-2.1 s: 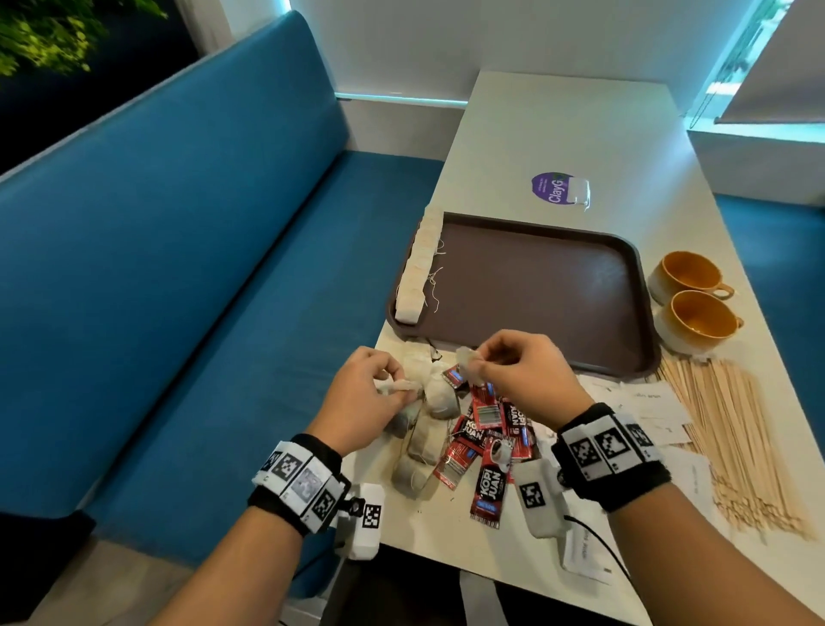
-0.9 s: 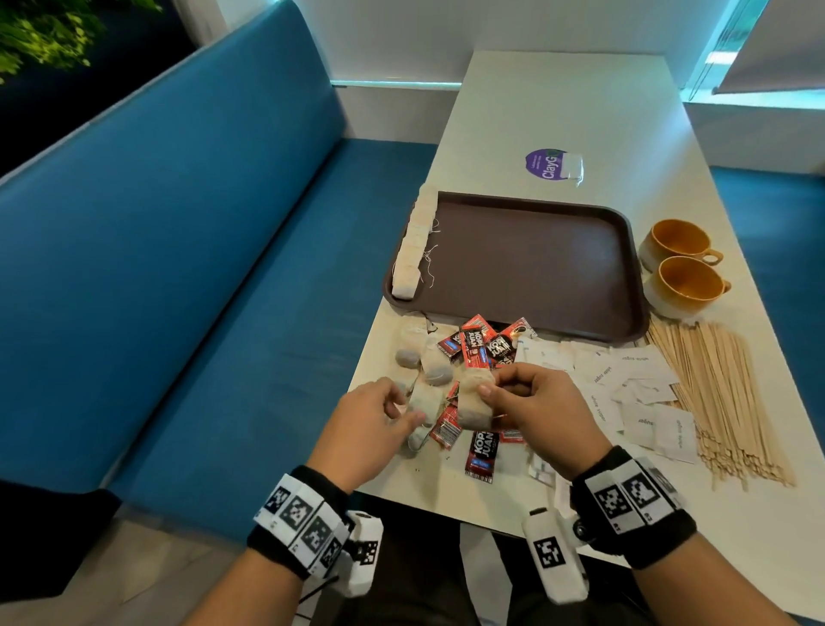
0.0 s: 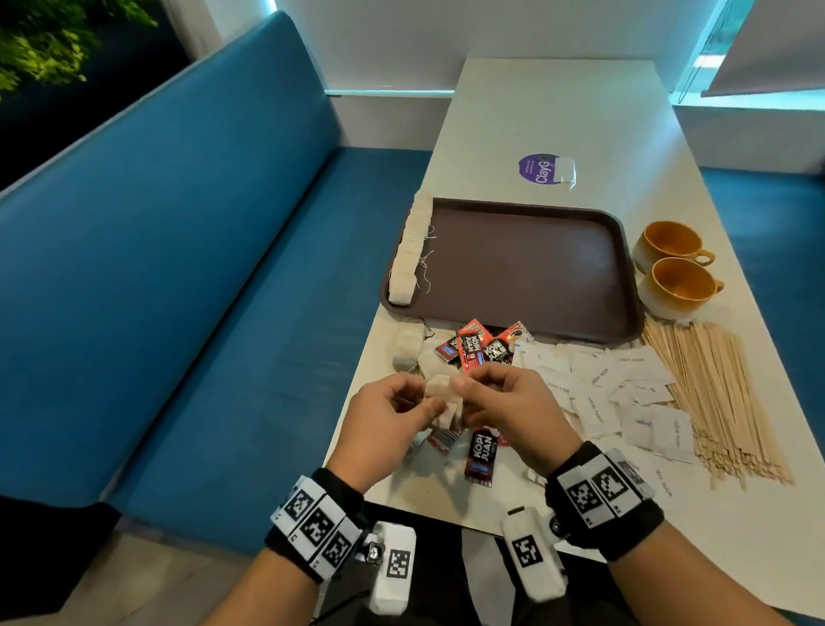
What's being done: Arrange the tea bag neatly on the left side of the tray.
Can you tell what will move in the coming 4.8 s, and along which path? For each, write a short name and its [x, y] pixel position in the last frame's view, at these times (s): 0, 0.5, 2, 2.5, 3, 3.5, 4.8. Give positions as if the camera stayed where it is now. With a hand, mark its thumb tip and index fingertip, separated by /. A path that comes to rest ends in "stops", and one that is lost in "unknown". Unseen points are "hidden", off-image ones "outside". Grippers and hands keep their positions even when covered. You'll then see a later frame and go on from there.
bunch of tea bags: [442, 400] [407, 381] [381, 411] [358, 395] [386, 405] [368, 405] [357, 409]
left hand: [443, 401]/[438, 396] [434, 409]/[445, 373] [377, 380]/[407, 390] [377, 398]/[386, 394] [375, 376]/[405, 386] [385, 413]/[395, 412] [373, 411]/[380, 413]
right hand: [456, 382]/[457, 388] [419, 381]/[419, 378] [399, 389]/[404, 389] [403, 427]/[408, 423] [419, 378]/[424, 382] [444, 458]/[445, 464] [423, 446]/[423, 413]

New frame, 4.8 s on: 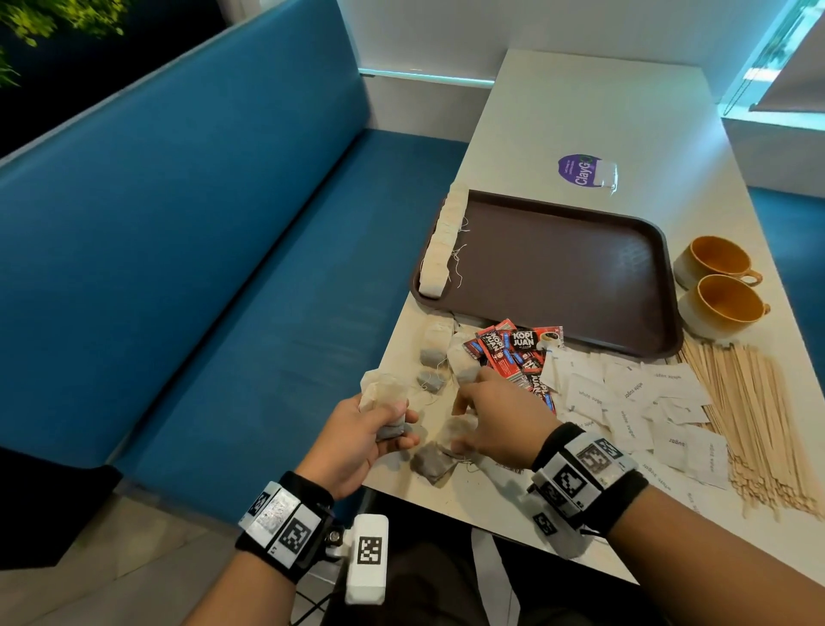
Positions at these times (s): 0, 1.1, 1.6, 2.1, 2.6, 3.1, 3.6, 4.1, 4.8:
bunch of tea bags: [384, 400] [417, 401] [373, 399] [388, 400] [417, 415] [356, 397] [405, 422] [380, 399] [385, 385]
white tea bag: [458, 432] hidden [445, 448] [443, 437] [422, 415] hidden hidden hidden hidden
white tea bag: [432, 463] [432, 463] [432, 463] [432, 463] [432, 463] [421, 466] [418, 425] hidden hidden
left hand: [401, 404]/[407, 406] [444, 413]/[453, 406] [397, 417]/[400, 397] [404, 420]/[408, 402] [408, 375]/[441, 399] [384, 404]/[385, 389] [401, 379]/[427, 400] [409, 401]/[417, 392] [412, 389]/[410, 387]
right hand: [449, 444]/[451, 410] [446, 406]/[435, 381] [448, 457]/[443, 426] [445, 436]/[456, 424] [447, 401]/[450, 393] [430, 454]/[444, 434] [431, 435]/[430, 408] [450, 361]/[452, 357] [437, 343]/[437, 323]

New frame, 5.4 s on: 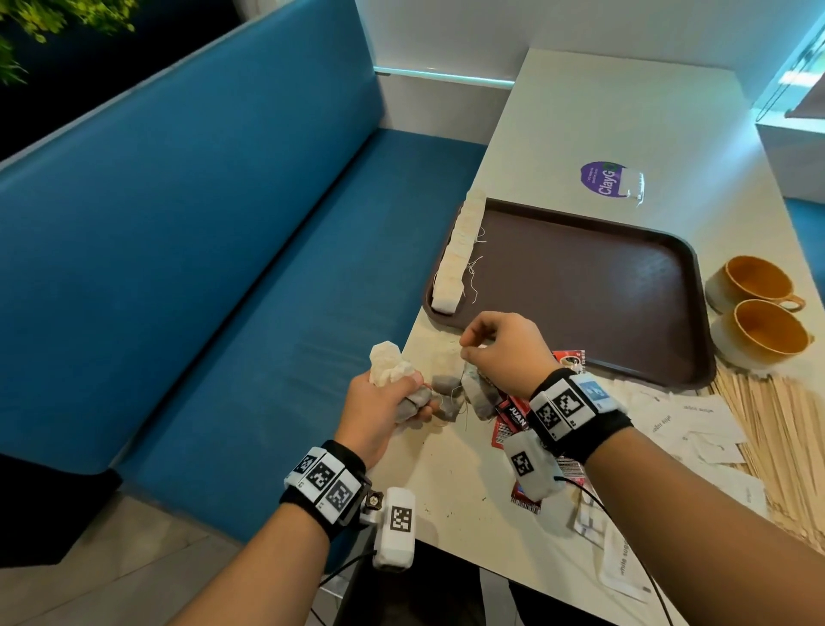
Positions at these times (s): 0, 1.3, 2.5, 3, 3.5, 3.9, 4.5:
bunch of tea bags: [396, 377] [423, 341] [417, 340] [417, 338] [416, 334] [410, 340] [410, 340]
white tea bag: hidden [544, 198] [496, 204] [497, 197] stops
white tea bag: hidden hidden hidden hidden hidden [491, 254] [489, 225]
left hand: [421, 377]/[419, 383] [438, 348]/[438, 355] [441, 341]/[440, 349] [447, 341]/[432, 352] [448, 353]/[434, 342] [430, 329]/[429, 349] [436, 355]/[429, 348]
right hand: [465, 350]/[464, 345] [552, 194]/[555, 193] [498, 187]/[505, 181] [449, 285]/[446, 283] [433, 334]/[434, 329] [500, 246]/[502, 254] [498, 217]/[498, 218]

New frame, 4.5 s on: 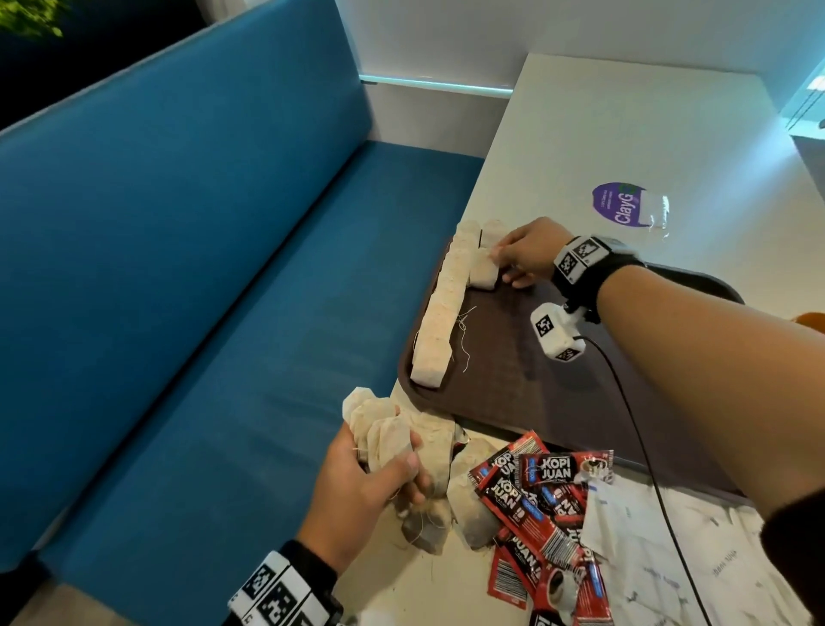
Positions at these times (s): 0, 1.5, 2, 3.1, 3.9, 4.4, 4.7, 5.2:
white tea bag: [483, 268] [490, 247] stops
white tea bag: hidden [418, 432] [469, 333] [492, 261] stops
white tea bag: hidden hidden hidden hidden hidden hidden [418, 450] [492, 276]
left hand: [412, 458]/[405, 440] [427, 460]/[412, 436] [406, 456]/[405, 438] [406, 449]/[405, 440] [409, 448]/[406, 438] [424, 455]/[411, 436] [419, 447]/[411, 435] [395, 448]/[401, 424]
right hand: [495, 257]/[495, 258] [416, 434]/[414, 424] [493, 327]/[481, 324] [499, 248]/[507, 250] [462, 289]/[466, 287] [415, 425]/[412, 397] [426, 411]/[433, 415] [512, 259]/[512, 263]

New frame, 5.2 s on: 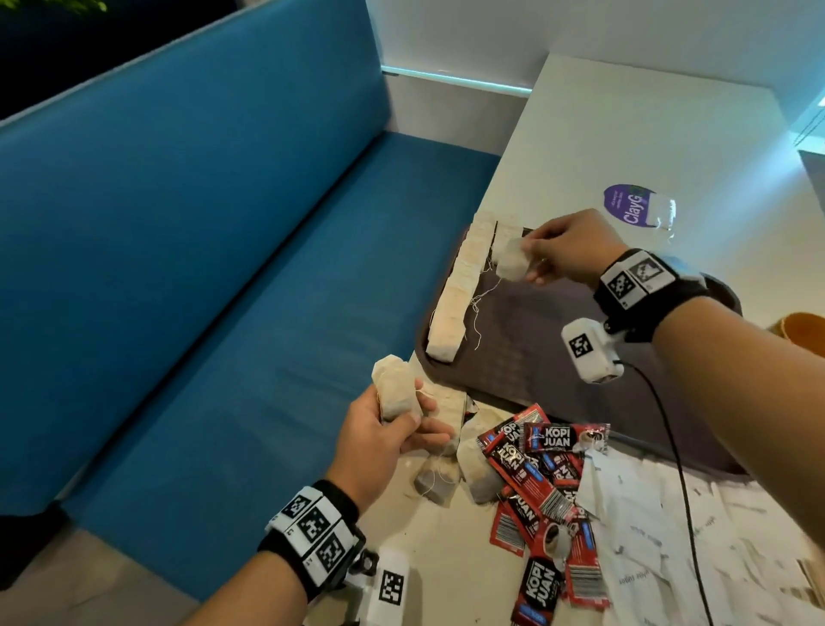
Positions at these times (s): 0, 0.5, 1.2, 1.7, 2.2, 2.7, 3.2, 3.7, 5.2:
white tea bag: hidden hidden hidden hidden hidden hidden hidden [517, 262] [494, 275]
left hand: [410, 413]/[417, 392] [414, 413]/[418, 392] [415, 414]/[418, 393] [415, 413]/[418, 393] [417, 413]/[417, 390] stops
right hand: [527, 248]/[526, 252] [513, 259]/[514, 253] [511, 251]/[517, 242] [507, 253]/[511, 246] [513, 264]/[523, 251] [437, 377]/[436, 360] [403, 391]/[408, 382] [526, 255]/[523, 255] [489, 279]/[495, 265]

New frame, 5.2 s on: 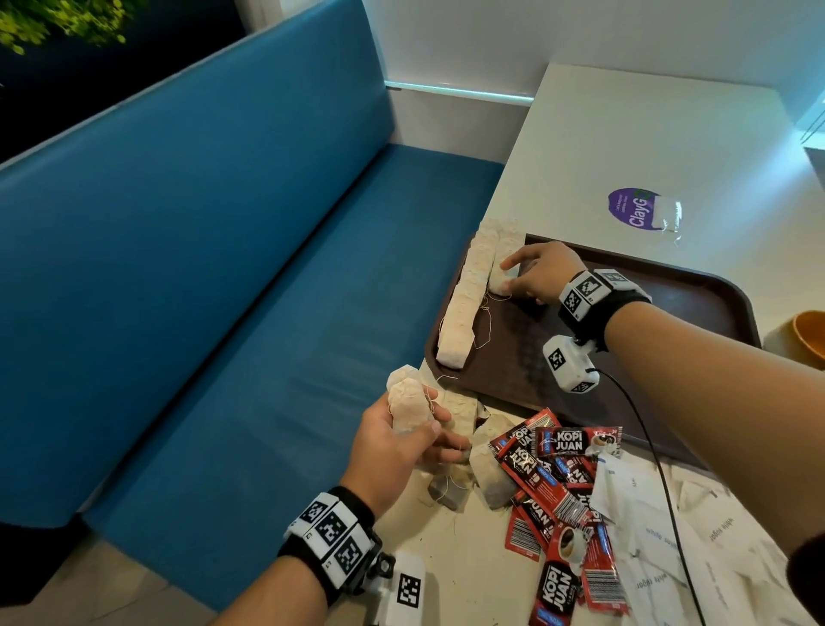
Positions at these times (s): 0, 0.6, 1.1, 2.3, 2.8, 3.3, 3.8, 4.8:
bunch of tea bags: [409, 399] [406, 398] [407, 397] [415, 404] [424, 403] [425, 404] [425, 403] [414, 392]
white tea bag: hidden hidden hidden [457, 391] [506, 302] [500, 288] [500, 286] [500, 299]
right hand: [497, 285]/[502, 271] [421, 410]/[416, 389] [414, 417]/[423, 399] [464, 375]/[475, 371] [516, 294]/[520, 292] [504, 277]/[519, 264] [490, 301]/[497, 281] [469, 397]/[481, 377]

